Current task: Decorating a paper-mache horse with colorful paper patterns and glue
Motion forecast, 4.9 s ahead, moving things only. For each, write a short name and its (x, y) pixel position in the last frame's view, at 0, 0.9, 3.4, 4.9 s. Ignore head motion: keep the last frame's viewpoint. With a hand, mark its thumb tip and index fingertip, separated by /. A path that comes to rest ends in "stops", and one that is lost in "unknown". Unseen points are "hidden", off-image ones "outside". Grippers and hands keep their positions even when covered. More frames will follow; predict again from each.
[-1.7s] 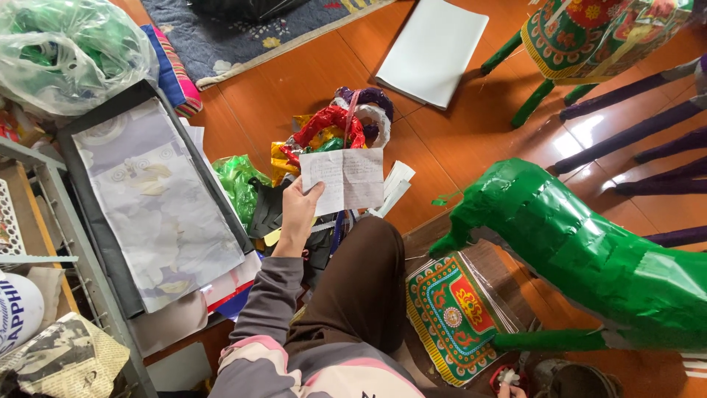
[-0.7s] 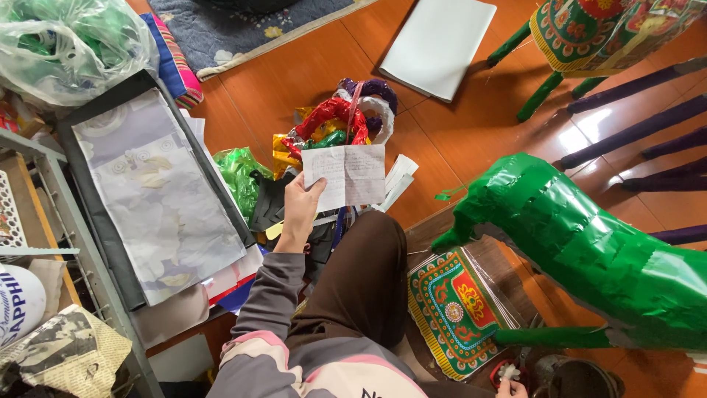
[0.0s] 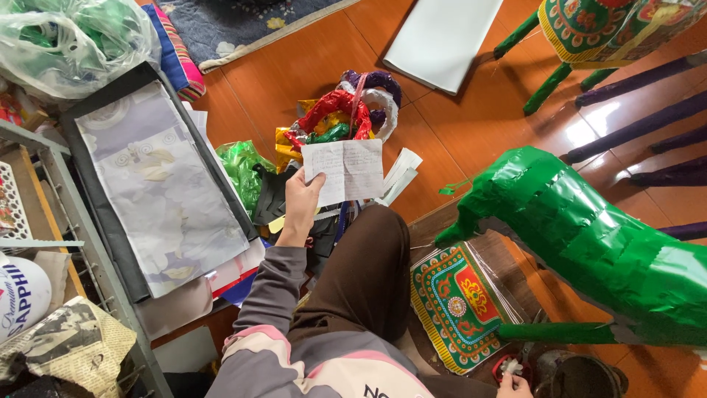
handwritten paper note: (344, 171) (342, 171) (336, 169) (326, 173)
left hand: (325, 173)/(326, 162) (323, 172)/(325, 161) (313, 173)/(316, 161) (292, 173)/(304, 165)

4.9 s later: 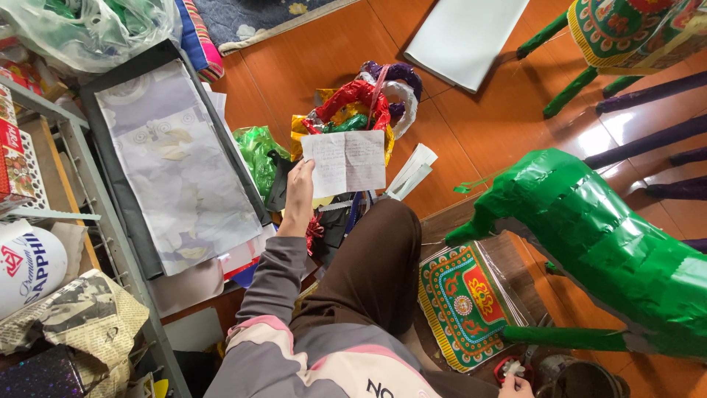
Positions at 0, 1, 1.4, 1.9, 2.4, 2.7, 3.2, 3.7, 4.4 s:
left hand: (311, 160)/(322, 154) (315, 158)/(315, 152) (315, 158)/(310, 155) (318, 158)/(315, 153) (323, 161)/(334, 154) (326, 163)/(334, 154) (328, 164)/(334, 155) (330, 165)/(334, 155) (319, 161)/(316, 157)

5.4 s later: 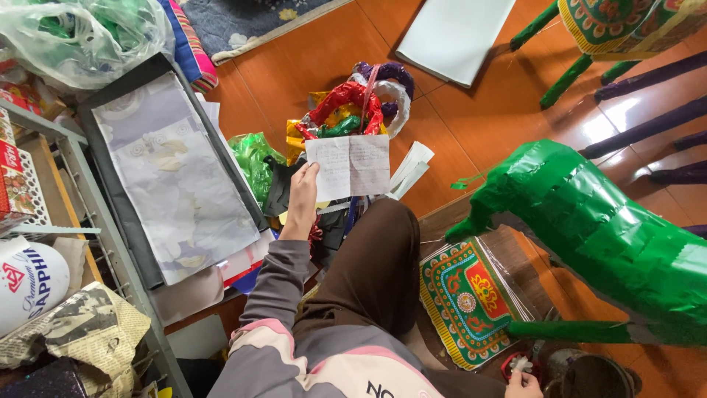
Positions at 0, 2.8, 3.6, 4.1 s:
right hand: (517, 368)/(518, 377) (531, 376)/(529, 376) (556, 390)/(566, 386) outside/(562, 396)

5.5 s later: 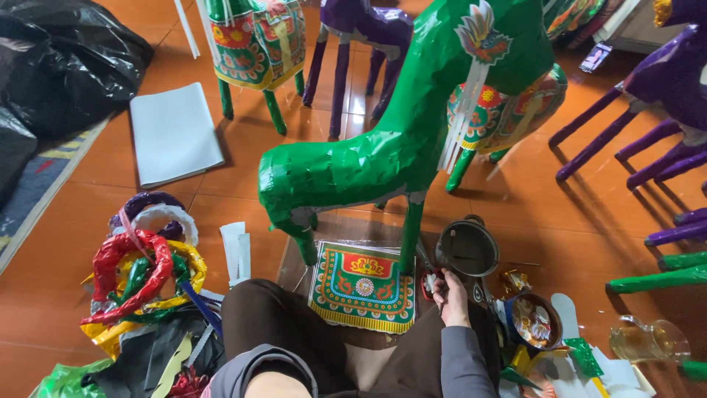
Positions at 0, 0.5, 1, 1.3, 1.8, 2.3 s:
thin glue stick applicator: (430, 266) (427, 264) (426, 260) (426, 263) (456, 255) (326, 224)
right hand: (448, 270)/(443, 268) (448, 272)/(442, 269) (448, 271)/(442, 267) (444, 277)/(446, 277) (455, 273)/(446, 268) (330, 246)/(331, 240)

